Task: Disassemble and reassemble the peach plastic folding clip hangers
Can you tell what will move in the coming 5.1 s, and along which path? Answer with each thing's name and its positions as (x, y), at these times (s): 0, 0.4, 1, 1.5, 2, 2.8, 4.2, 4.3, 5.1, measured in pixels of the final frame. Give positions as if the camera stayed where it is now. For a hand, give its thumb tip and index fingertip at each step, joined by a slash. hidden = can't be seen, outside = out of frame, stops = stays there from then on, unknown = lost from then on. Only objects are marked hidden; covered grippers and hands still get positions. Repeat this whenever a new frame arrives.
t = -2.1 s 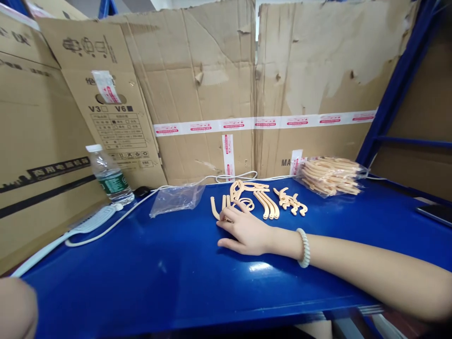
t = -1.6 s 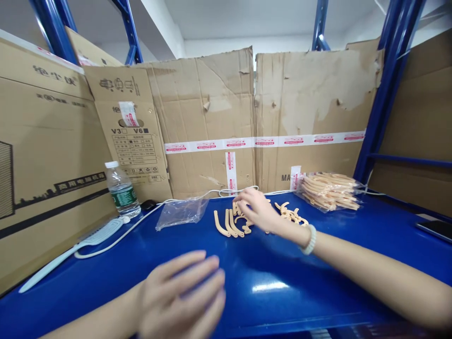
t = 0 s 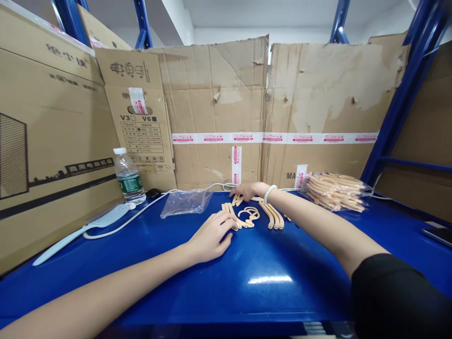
peach folding hanger: (237, 199) (236, 191) (246, 225) (235, 217) (237, 235) (226, 264) (235, 241) (235, 241) (238, 231)
left hand: (230, 232)/(238, 232) (232, 234)/(240, 234) (244, 224)/(241, 223) (224, 205)/(220, 210) (245, 225)/(240, 229) (247, 238)/(243, 253) (239, 213)/(237, 213) (238, 212)/(237, 212) (242, 220)/(243, 222)
right hand: (234, 201)/(231, 197) (232, 191)/(233, 189) (247, 211)/(248, 216) (262, 205)/(262, 206) (255, 218)/(259, 214) (257, 234)/(250, 244) (299, 213)/(295, 202) (297, 206)/(294, 199) (247, 239)/(243, 238)

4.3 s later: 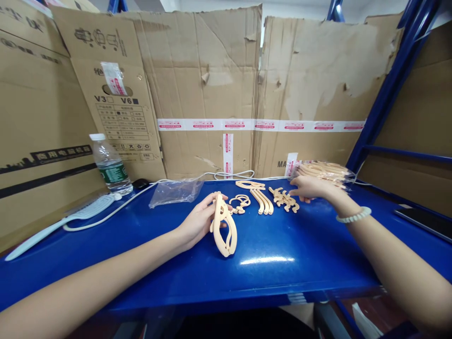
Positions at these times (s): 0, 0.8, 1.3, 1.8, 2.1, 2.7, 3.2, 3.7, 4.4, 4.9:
peach folding hanger: (225, 228) (227, 218) (226, 213) (223, 210) (222, 209) (223, 210) (224, 212) (227, 218) (229, 210) (225, 229)
left hand: (227, 199)/(227, 200) (231, 207)/(233, 209) (226, 201)/(230, 210) (225, 200)/(228, 211) (225, 199)/(227, 210) (226, 202)/(227, 215) (227, 201)/(229, 211) (232, 208)/(232, 206) (226, 212)/(233, 204) (229, 221)/(229, 226)
right hand: (286, 193)/(284, 186) (237, 225)/(233, 225) (248, 219)/(244, 224) (245, 213)/(246, 220) (245, 213)/(247, 220) (260, 202)/(257, 207) (257, 208)/(254, 213) (240, 233)/(233, 236) (242, 203)/(242, 204) (237, 219)/(246, 233)

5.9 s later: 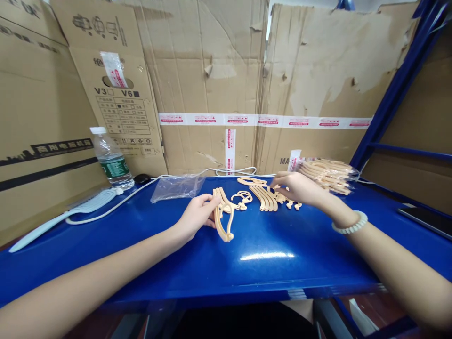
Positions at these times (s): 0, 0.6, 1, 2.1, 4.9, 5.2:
peach folding hanger: (222, 218) (225, 216) (229, 224) (216, 196) (213, 183) (213, 183)
left hand: (224, 196)/(222, 205) (220, 192)/(217, 198) (238, 231)/(237, 228) (223, 208)/(227, 210) (219, 206)/(228, 203) (220, 205)/(227, 203)
right hand: (269, 187)/(268, 189) (240, 232)/(243, 228) (238, 233)/(242, 230) (246, 200)/(246, 200) unknown

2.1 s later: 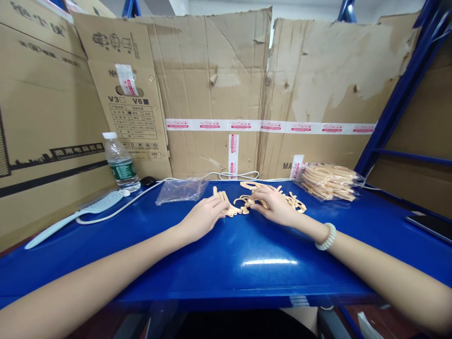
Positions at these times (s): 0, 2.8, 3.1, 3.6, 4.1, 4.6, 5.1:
peach folding hanger: (219, 200) (216, 190) stops
peach folding hanger: (250, 185) (250, 185) (250, 185) (250, 185) (250, 185) (251, 180) (252, 171)
left hand: (225, 212)/(229, 213) (222, 209)/(230, 207) (222, 209)/(230, 207) (222, 209)/(230, 207) (227, 221)/(238, 215) (227, 220)/(239, 215) (225, 201)/(231, 188)

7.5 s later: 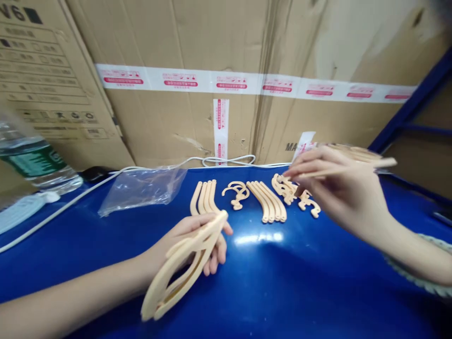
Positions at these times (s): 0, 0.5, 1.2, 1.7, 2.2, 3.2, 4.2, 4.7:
peach folding hanger: (185, 264) (207, 251) (226, 246) (210, 228) (214, 231) (224, 243) (226, 223) (228, 247)
peach hanger clip piece: (339, 170) (305, 187) hidden hidden hidden hidden hidden hidden
curved peach hanger arm: hidden hidden hidden (292, 229) (253, 196) stops
left hand: (227, 227)/(230, 237) (220, 215)/(223, 211) (231, 230)/(238, 229) (217, 208)/(222, 229) (220, 211)/(226, 229) (226, 238)/(237, 220) (213, 228)/(230, 204) (226, 248)/(227, 237)
right hand: (299, 177)/(288, 187) (296, 188)/(293, 182) (247, 272)/(240, 272) (262, 262)/(253, 266) (264, 218)/(254, 225) (258, 235)/(242, 227) (261, 219)/(256, 215) (243, 242)/(240, 273)

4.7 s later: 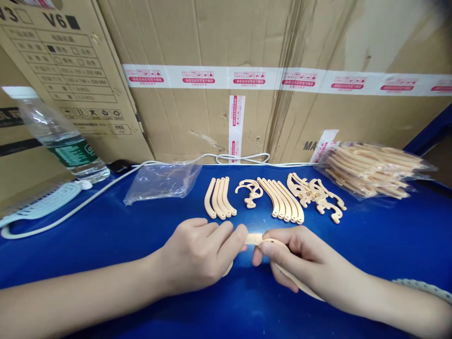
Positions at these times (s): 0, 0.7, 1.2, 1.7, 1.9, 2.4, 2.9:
peach folding hanger: (244, 243) (226, 248) (216, 247) (241, 245) (237, 242) (249, 260) (244, 264)
peach hanger clip piece: hidden (265, 249) (310, 174) hidden hidden hidden hidden
left hand: (241, 244)/(241, 233) (239, 231)/(231, 246) (240, 207)/(231, 215) (242, 212)/(233, 216) (241, 213)/(233, 219) (255, 265)/(253, 256) (238, 271)/(238, 290)
right hand: (259, 239)/(255, 270) (267, 256)/(275, 279) (322, 179)/(302, 181) (277, 278)/(252, 242) (264, 272)/(249, 254) (263, 279)/(267, 273) (260, 298)/(266, 286)

